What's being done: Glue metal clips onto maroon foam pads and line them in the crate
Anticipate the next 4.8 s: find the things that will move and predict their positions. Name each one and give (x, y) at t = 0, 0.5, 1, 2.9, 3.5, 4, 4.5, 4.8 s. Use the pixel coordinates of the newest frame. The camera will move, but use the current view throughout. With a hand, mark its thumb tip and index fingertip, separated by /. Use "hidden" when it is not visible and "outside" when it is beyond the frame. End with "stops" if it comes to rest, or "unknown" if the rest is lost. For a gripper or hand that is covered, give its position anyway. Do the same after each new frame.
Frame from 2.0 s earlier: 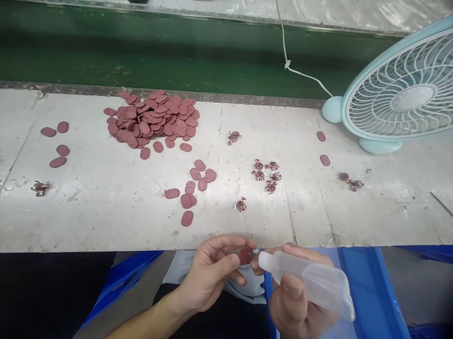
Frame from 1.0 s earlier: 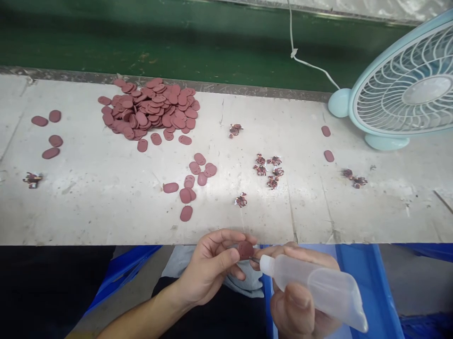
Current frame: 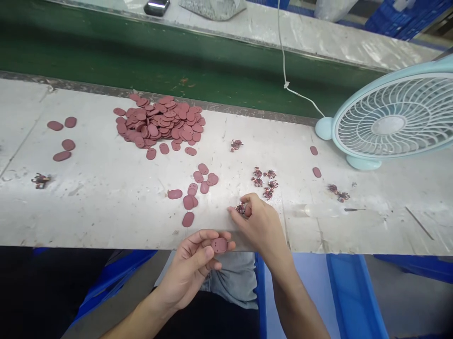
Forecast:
translucent glue bottle: (317, 207) (317, 207) (317, 207) (317, 207) (317, 207) (317, 207) (329, 236) (308, 279)
maroon oval foam pad: (219, 246) (225, 246) (227, 252) hidden hidden hidden hidden hidden
maroon oval foam pad: (175, 194) (175, 194) (175, 194) hidden hidden (219, 268) (237, 255) (245, 256)
small metal clip: (241, 209) (244, 248) (234, 249) (265, 255) (265, 255) (265, 255) hidden hidden
left hand: (214, 246)/(217, 237) (222, 254)/(223, 241) (226, 261)/(223, 256) unknown
right hand: (235, 208)/(240, 203) (243, 253)/(240, 244) (234, 255)/(230, 253) (279, 249)/(281, 249) (280, 246)/(282, 249) (357, 231)/(322, 208) (349, 230)/(320, 222) (304, 277)/(298, 254)

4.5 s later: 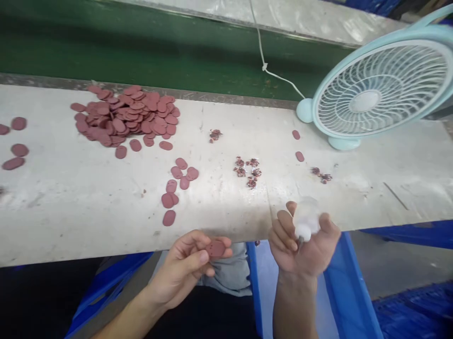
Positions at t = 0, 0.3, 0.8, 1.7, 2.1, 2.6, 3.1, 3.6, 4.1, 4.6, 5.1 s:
translucent glue bottle: (306, 218) (283, 264) (275, 263) (281, 269) (304, 209) (299, 195) stops
maroon oval foam pad: (216, 249) (221, 248) (216, 246) (219, 246) (215, 246) (201, 242) (190, 242) (195, 249) (202, 251) (204, 247) (204, 243)
small metal clip: (256, 173) (256, 173) (256, 173) (256, 173) (256, 173) (256, 173) (258, 195) (262, 224) (222, 247) (221, 243) (220, 238)
small metal clip: (251, 183) (251, 183) (251, 183) (251, 183) (251, 183) (251, 183) (248, 214) stops
left hand: (209, 253)/(208, 248) (221, 258)/(222, 239) (221, 258)/(220, 238) (223, 256)/(223, 238) (220, 257)/(219, 238) (206, 247)/(208, 232) (199, 245)/(201, 231) (207, 255)/(209, 238) (210, 257)/(210, 244) (210, 253)/(210, 256) (210, 248)/(211, 254)
right hand: (325, 210)/(297, 206) (277, 263)/(273, 240) (263, 257)/(269, 240) (271, 266)/(277, 243) (313, 205)/(297, 194) (254, 194)/(254, 177) (258, 209)/(247, 204) (253, 232)/(257, 224) (221, 255)/(220, 249) (219, 252)/(222, 248) (216, 246)/(218, 241)

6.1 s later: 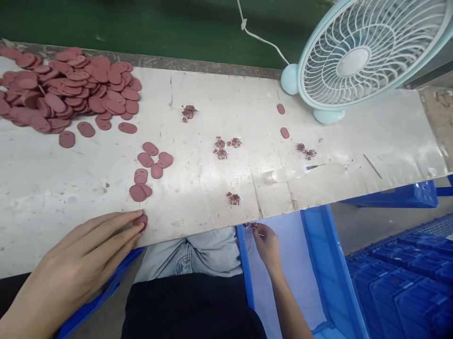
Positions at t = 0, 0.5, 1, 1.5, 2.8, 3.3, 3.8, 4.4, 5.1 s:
translucent glue bottle: (286, 174) (286, 174) (286, 174) (277, 169) (248, 231) (251, 245) (244, 247) (235, 260) (280, 196)
maroon oval foam pad: (132, 223) (128, 229) (114, 263) (177, 253) (193, 242) (193, 239) stops
right hand: (254, 226)/(255, 224) (251, 225)/(253, 222) (277, 224)/(274, 235) (288, 173)/(289, 169) (267, 210)/(236, 213) (235, 245)/(235, 221) (224, 247)/(233, 224) (228, 255)/(232, 229) (291, 193)/(273, 182)

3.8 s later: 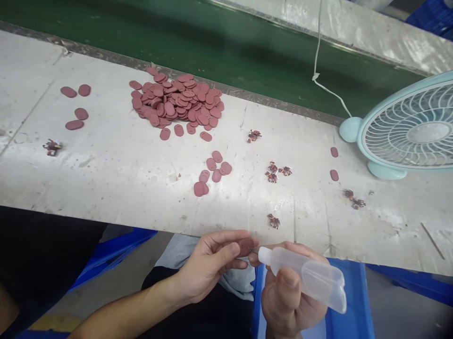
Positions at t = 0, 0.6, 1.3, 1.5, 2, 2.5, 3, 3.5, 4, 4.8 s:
translucent glue bottle: (304, 273) (312, 282) (340, 238) (320, 213) (328, 215) stops
maroon oval foam pad: (245, 247) (246, 248) (244, 246) (238, 243) (235, 241) (246, 251) (245, 252) (243, 244) (244, 241) (321, 269)
small metal clip: (273, 221) (273, 221) (273, 221) (273, 221) (273, 222) (260, 258) (253, 251) (251, 243) (252, 240) (331, 275)
left hand: (242, 244)/(249, 234) (243, 245)/(250, 235) (240, 242)/(249, 234) (233, 239)/(242, 231) (230, 237)/(239, 227) (243, 256)/(249, 238) (245, 259)/(249, 240) (238, 250)/(242, 253) (240, 247)/(243, 249) (199, 202)/(208, 189)
right hand: (281, 266)/(288, 247) (296, 274)/(299, 253) (351, 240)/(330, 222) (340, 221)/(326, 205) (274, 226)/(273, 216) (262, 268)/(267, 259) (254, 261)/(256, 255) (252, 252)/(255, 248) (250, 248)/(254, 246) (333, 275)/(332, 271)

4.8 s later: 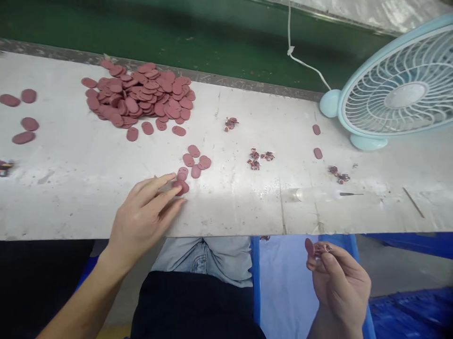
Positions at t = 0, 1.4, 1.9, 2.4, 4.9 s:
translucent glue bottle: (311, 195) (311, 195) (311, 195) (311, 195) (298, 257)
maroon oval foam pad: (178, 188) hidden hidden hidden (222, 233)
small metal clip: (319, 251) (272, 238) (272, 238) (276, 238) hidden
right hand: (320, 252)/(320, 248) (272, 236)/(274, 236) (270, 239)/(273, 241) (297, 242)/(295, 251) (294, 245)/(281, 224)

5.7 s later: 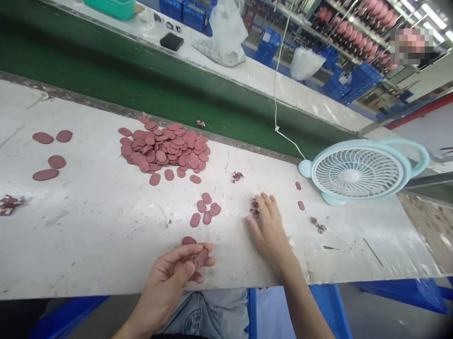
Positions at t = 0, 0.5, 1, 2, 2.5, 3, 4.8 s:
maroon oval foam pad: (202, 258) (198, 255) (196, 254) (240, 278) (242, 282) (244, 290) hidden
small metal clip: (201, 123) (201, 123) (216, 119) (257, 280) (260, 283) (260, 289) (281, 287)
bunch of metal clips: (256, 208) (250, 235) (252, 238) stops
left hand: (198, 260)/(201, 250) (190, 252)/(199, 245) (188, 251)/(196, 241) (232, 279)/(232, 280) (233, 285)/(236, 288) (239, 293)/(241, 298) unknown
right hand: (252, 220)/(257, 200) (235, 219)/(242, 192) (211, 118)/(215, 114) (248, 286)/(246, 272) (252, 289)/(250, 278) (252, 296)/(250, 283) (276, 278)/(276, 278)

